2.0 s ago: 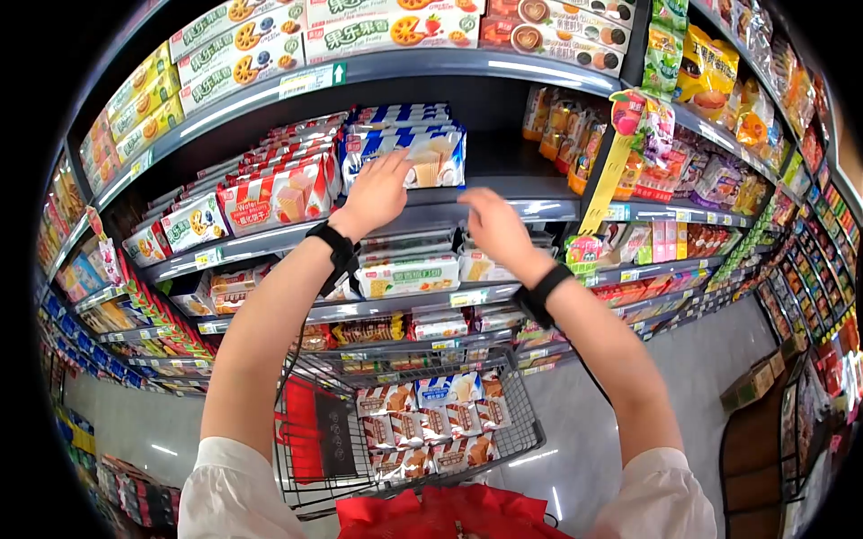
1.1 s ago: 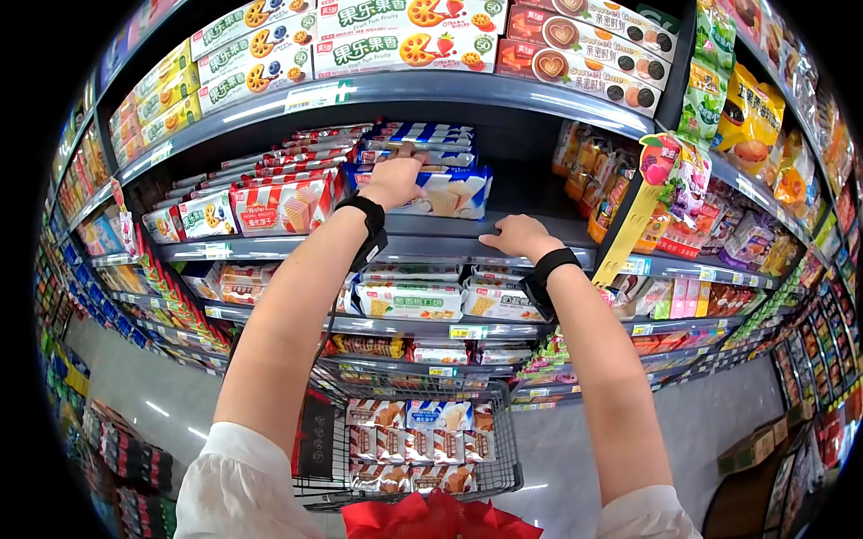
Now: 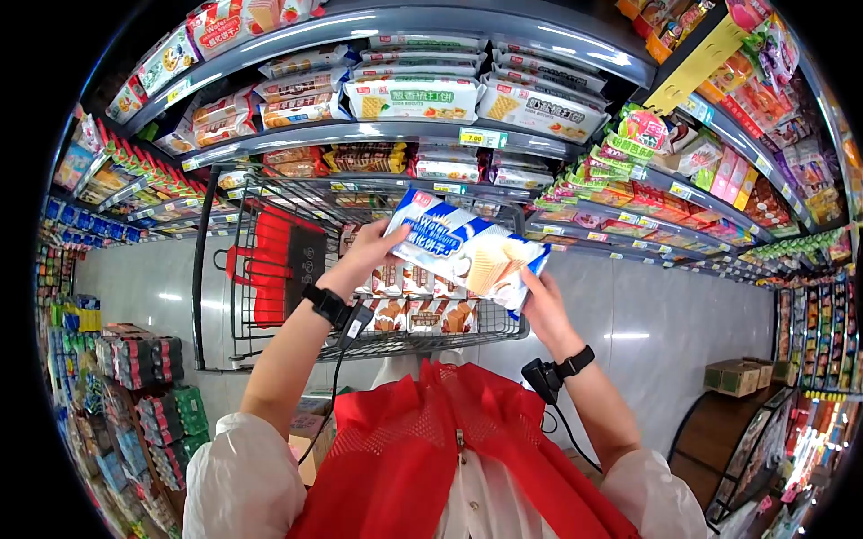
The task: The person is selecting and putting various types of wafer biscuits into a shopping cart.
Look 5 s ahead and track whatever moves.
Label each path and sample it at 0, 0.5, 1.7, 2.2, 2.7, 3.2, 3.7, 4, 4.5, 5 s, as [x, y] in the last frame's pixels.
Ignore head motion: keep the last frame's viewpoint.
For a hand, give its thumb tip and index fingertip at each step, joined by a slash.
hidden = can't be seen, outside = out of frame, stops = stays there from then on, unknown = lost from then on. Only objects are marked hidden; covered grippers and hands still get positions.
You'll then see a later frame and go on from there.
blue and white wafer pack: [467, 249] [395, 290] [377, 272] [352, 266] stops
wire shopping cart with red seat: [371, 276] [371, 276] [371, 276] [371, 276] [364, 247] [374, 265] [349, 269] [341, 250] [323, 251] [323, 251]
left hand: [407, 224]/[410, 225] [352, 290]/[351, 292] [357, 273]/[355, 273] [356, 265]/[359, 265] [327, 250]/[333, 255] [327, 251]/[332, 255] [310, 255]/[313, 255] [313, 249]/[316, 247] [293, 124]/[304, 113] [338, 121]/[355, 106]
right hand: [525, 266]/[517, 256] [417, 276]/[420, 278] [390, 280]/[401, 270] [416, 266]/[423, 256] [504, 267]/[507, 270] [507, 269]/[506, 273] [482, 256]/[485, 259] [476, 252]/[488, 256] [381, 11]/[388, 11] outside

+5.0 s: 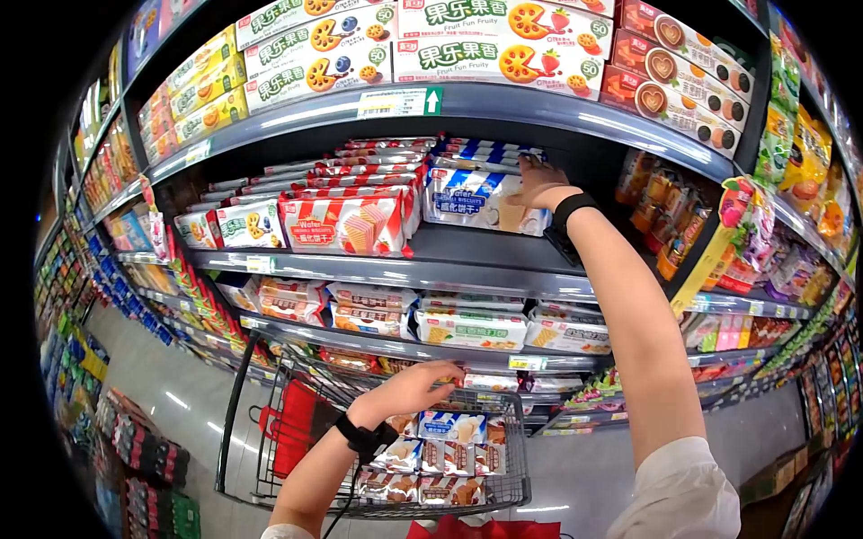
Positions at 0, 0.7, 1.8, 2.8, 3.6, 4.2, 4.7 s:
blue and white wafer pack: [396, 454] [396, 454] [396, 454] [396, 454] [398, 455] [389, 467] [379, 467]
blue and white wafer pack: [488, 199] [509, 215] [433, 463] [392, 466] [436, 458] [432, 462] [404, 468]
left hand: [451, 387]/[462, 374] [471, 394]/[480, 380] [394, 467]/[404, 462] [364, 465]/[369, 468] [390, 450]/[399, 433] [394, 462]/[377, 440] [382, 464]/[375, 448]
right hand: [509, 193]/[522, 153] [559, 208]/[560, 192] [493, 456]/[501, 443] [409, 483]/[412, 483] [446, 460]/[450, 459] [445, 462]/[449, 462] [415, 469]/[415, 468]

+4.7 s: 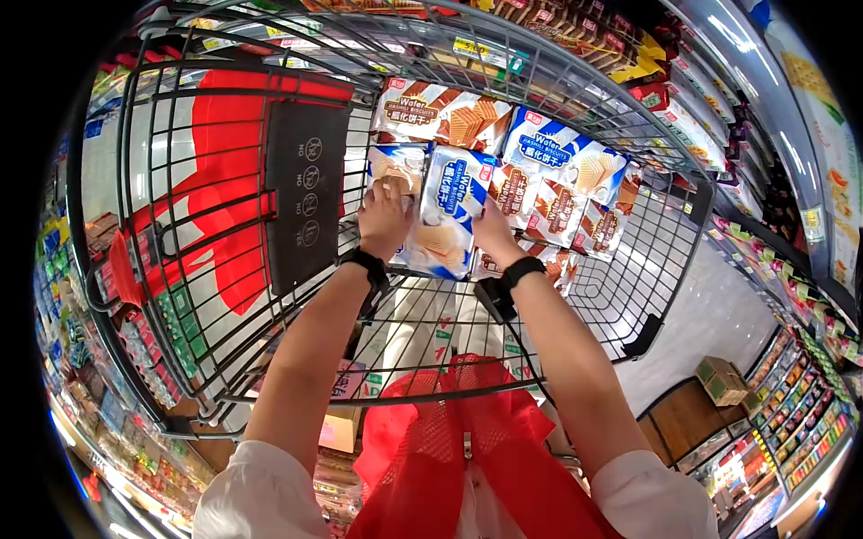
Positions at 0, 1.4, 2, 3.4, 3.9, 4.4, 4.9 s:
blue and white wafer pack: [394, 195] [388, 200] [387, 198] [423, 234] [428, 233] [428, 240] [435, 233]
blue and white wafer pack: [450, 212] [444, 217] [444, 212] [548, 264] stops
left hand: [406, 209]/[392, 174] [407, 260]/[400, 238] [386, 231]/[399, 246] [376, 223]/[364, 208] [422, 247]/[428, 194] [403, 239]/[434, 196] [410, 243]/[438, 193]
right hand: [472, 213]/[470, 208] [458, 261]/[465, 262] [453, 222]/[462, 221] [486, 236]/[491, 216] [558, 198]/[561, 165] [578, 178]/[600, 130] [575, 182]/[593, 129]

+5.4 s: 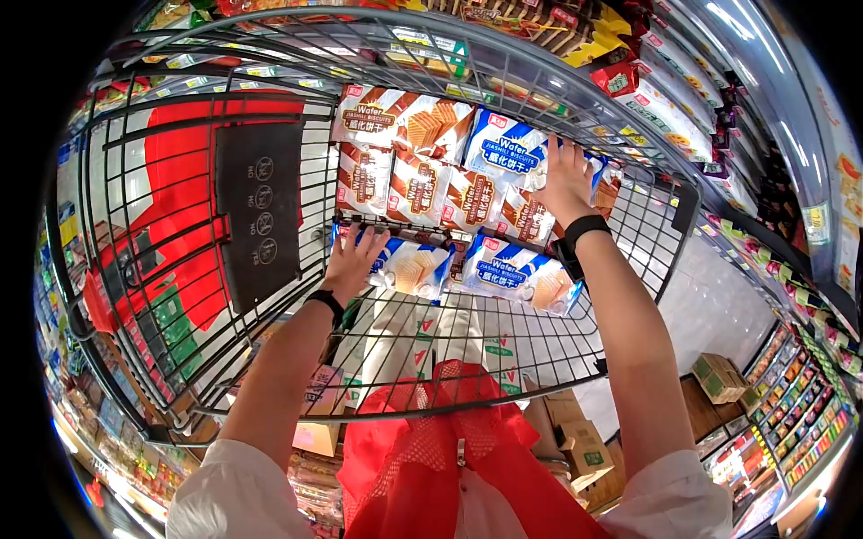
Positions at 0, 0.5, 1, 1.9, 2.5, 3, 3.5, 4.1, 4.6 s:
blue and white wafer pack: [392, 261] [391, 267] [391, 267] [391, 267] [391, 267] [391, 267] [391, 267] [385, 258] [412, 259]
blue and white wafer pack: [520, 275] [520, 275] [520, 275] [520, 275] [520, 275] [502, 270] [499, 274] [478, 179] [478, 167]
blue and white wafer pack: [535, 156] [532, 168] [540, 183] [416, 170] [418, 164] [421, 160] [416, 158] [407, 158] [407, 158]
brown and white wafer pack: [403, 123] [404, 131] [375, 165] [363, 166] [346, 153] stops
left hand: [364, 274]/[383, 226] [387, 149]/[416, 102] [390, 189]/[342, 154] [345, 203]/[326, 219] [399, 219]/[406, 176] [429, 214]/[446, 176] [427, 216]/[442, 185] [392, 262]/[412, 237] [393, 289]/[412, 227]
right hand: [534, 189]/[553, 132] [538, 204]/[550, 146] [545, 220]/[564, 165] [400, 196]/[446, 159] [448, 196]/[459, 172] [502, 258]/[507, 240] [514, 274]/[517, 241] [497, 182]/[506, 177] [518, 206]/[524, 185]

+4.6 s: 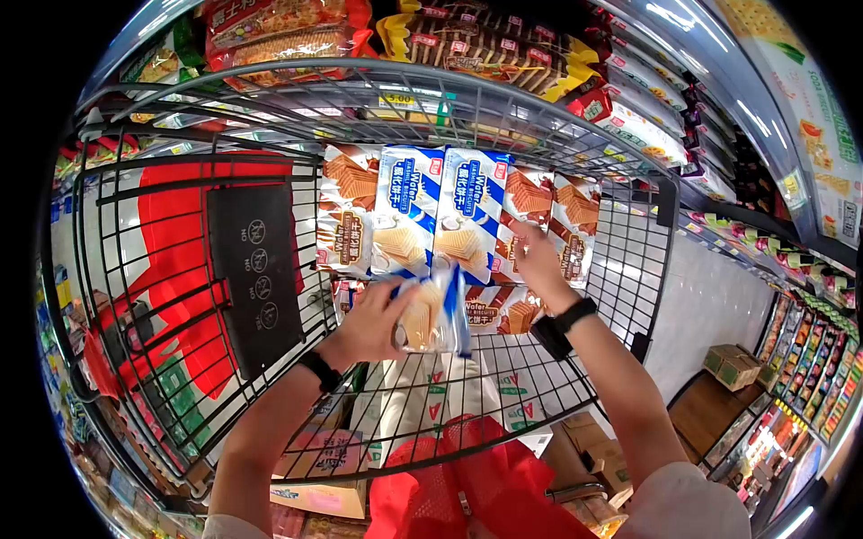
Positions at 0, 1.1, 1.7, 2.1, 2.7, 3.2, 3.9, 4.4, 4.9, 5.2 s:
blue and white wafer pack: [418, 313] [544, 215] [528, 207] stops
blue and white wafer pack: hidden hidden hidden hidden hidden hidden hidden [790, 486] [633, 460] [534, 441]
left hand: [402, 345]/[415, 280] [460, 275]/[468, 227] [409, 386]/[420, 310] unknown
right hand: [512, 245]/[514, 223] [535, 232]/[545, 200] [625, 373]/[631, 342] unknown

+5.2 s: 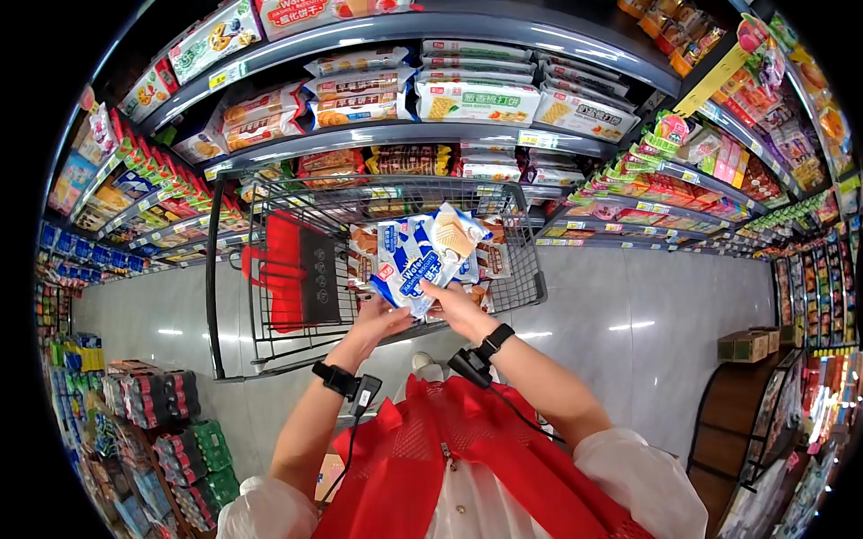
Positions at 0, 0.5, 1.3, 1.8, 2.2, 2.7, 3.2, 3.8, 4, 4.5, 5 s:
blue and white wafer pack: [430, 260] [497, 240] [495, 249] [492, 240] stops
left hand: [407, 307]/[403, 290] [412, 278]/[406, 275] [423, 253]/[416, 254] [386, 249]/[388, 244] [294, 159]/[301, 146] outside outside unknown
right hand: [423, 279]/[418, 281] [505, 238]/[515, 239] [500, 248]/[503, 229] [495, 236]/[505, 217] [466, 97]/[465, 110] [577, 2]/[586, 0] [602, 17]/[600, 8] [597, 15]/[596, 1] [597, 14]/outside [596, 13]/[594, 1] [610, 10]/[619, 2]

